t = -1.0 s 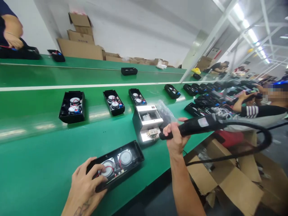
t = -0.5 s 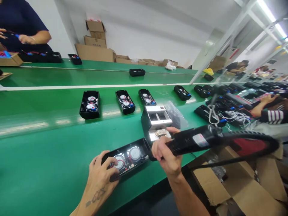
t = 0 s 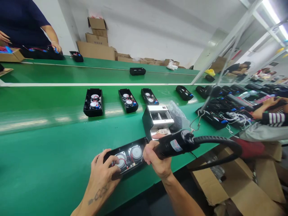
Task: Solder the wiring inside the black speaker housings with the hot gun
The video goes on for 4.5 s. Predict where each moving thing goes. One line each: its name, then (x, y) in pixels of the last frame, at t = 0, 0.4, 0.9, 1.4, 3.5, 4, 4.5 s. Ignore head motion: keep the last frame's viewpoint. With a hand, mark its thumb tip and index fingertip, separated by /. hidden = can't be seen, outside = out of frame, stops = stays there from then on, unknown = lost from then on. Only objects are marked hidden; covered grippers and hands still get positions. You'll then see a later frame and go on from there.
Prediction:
black corded electric screwdriver: (171, 146) (168, 150) (182, 146) (185, 132) hidden hidden (172, 130)
black twin-speaker housing: (127, 158) (127, 158) (126, 157) (129, 156) (72, 106) stops
black twin-speaker housing: hidden hidden hidden hidden outside (13, 194) (101, 166)
left hand: (115, 171)/(118, 171) (116, 172)/(118, 172) (117, 169)/(117, 170) (121, 170)/(119, 171) (37, 134)/(35, 129) unknown
right hand: (146, 148)/(152, 138) (141, 152)/(148, 147) (156, 143)/(163, 134) (162, 135)/(168, 125) unknown

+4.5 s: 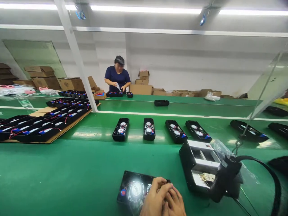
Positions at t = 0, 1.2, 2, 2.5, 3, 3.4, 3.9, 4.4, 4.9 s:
black corded electric screwdriver: (224, 178) (224, 178) (224, 178) (224, 178) (224, 178) (224, 178) (225, 181) (243, 175) (218, 183)
black twin-speaker housing: (142, 189) (157, 190) (157, 180) (157, 180) (157, 179) (157, 183) (155, 190) (159, 189) (158, 190)
left hand: (163, 202)/(170, 184) (141, 205)/(147, 203) (149, 186)/(143, 180) (149, 190)/(143, 180) (149, 187)/(142, 178) (146, 197)/(143, 188) (138, 197)/(141, 199) (146, 199)/(147, 201) (146, 201)/(148, 203)
right hand: (162, 202)/(153, 195) (161, 212)/(158, 214) (152, 187)/(150, 182) (152, 188)/(152, 185) (152, 186)/(153, 182) (165, 176)/(162, 164) (208, 178)/(214, 174) (213, 168)/(222, 166) (188, 178)/(193, 170)

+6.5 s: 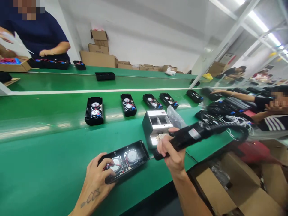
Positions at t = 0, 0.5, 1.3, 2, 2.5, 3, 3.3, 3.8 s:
black corded electric screwdriver: (184, 138) (167, 144) (188, 115) (150, 131) (147, 131) (190, 129) (196, 130) (181, 146)
right hand: (163, 138)/(170, 131) (144, 148)/(149, 139) (174, 111)/(181, 109) (132, 135)/(140, 130) (128, 138)/(137, 135) (173, 124)/(179, 124) (173, 125)/(180, 124) (155, 147)/(162, 139)

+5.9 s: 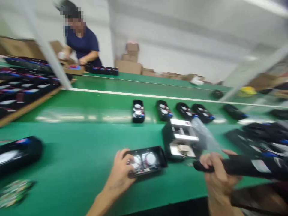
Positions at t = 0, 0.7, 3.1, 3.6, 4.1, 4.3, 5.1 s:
black corded electric screwdriver: (243, 166) (202, 163) hidden hidden hidden hidden (196, 148)
black twin-speaker housing: (144, 161) (145, 161) (115, 106) stops
black twin-speaker housing: (16, 156) (16, 156) (16, 156) (108, 136) (146, 162) (143, 161) (133, 152)
left hand: (136, 173)/(138, 173) (136, 172)/(137, 173) outside (82, 154)/(83, 152) (131, 177)/(132, 178) (129, 172)/(131, 172) (135, 159)/(135, 150)
right hand: (211, 151)/(225, 149) (175, 158)/(182, 150) unknown

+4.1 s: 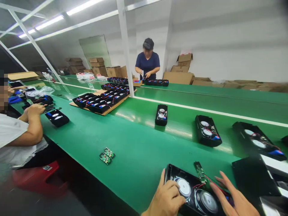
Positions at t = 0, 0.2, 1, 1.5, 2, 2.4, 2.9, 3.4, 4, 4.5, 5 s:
black twin-speaker housing: (196, 193) (193, 190) (181, 171) (176, 176) (173, 179) (177, 182) (190, 189) (189, 195) (187, 176) stops
left hand: (182, 201)/(183, 202) (180, 193)/(183, 195) (192, 182)/(192, 171) (175, 180)/(175, 170) (155, 185)/(168, 182) (161, 177)/(166, 169) (176, 174)/(179, 172) (172, 195)/(180, 191) (184, 182)/(180, 172) (186, 178)/(180, 169) (186, 178)/(178, 168)
right hand: (206, 182)/(207, 174) (200, 169)/(194, 163) (205, 177)/(203, 170) (205, 190)/(197, 185) (210, 203)/(208, 201) (180, 212)/(180, 204) (201, 192)/(195, 190) (199, 205)/(188, 205) (192, 185)/(189, 179) (191, 183)/(191, 177) (189, 182)/(191, 177)

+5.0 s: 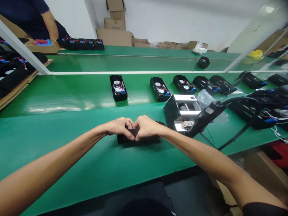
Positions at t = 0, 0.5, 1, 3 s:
black corded electric screwdriver: (205, 119) (205, 119) (222, 123) (175, 142)
black twin-speaker housing: (140, 133) (143, 142) (141, 142) (144, 140)
left hand: (134, 139)/(127, 135) (129, 152)/(131, 152) (130, 151)/(132, 151) (132, 150)/(134, 150)
right hand: (136, 140)/(138, 136) (186, 127)/(198, 118) (200, 120)/(206, 118) (163, 148)/(164, 124)

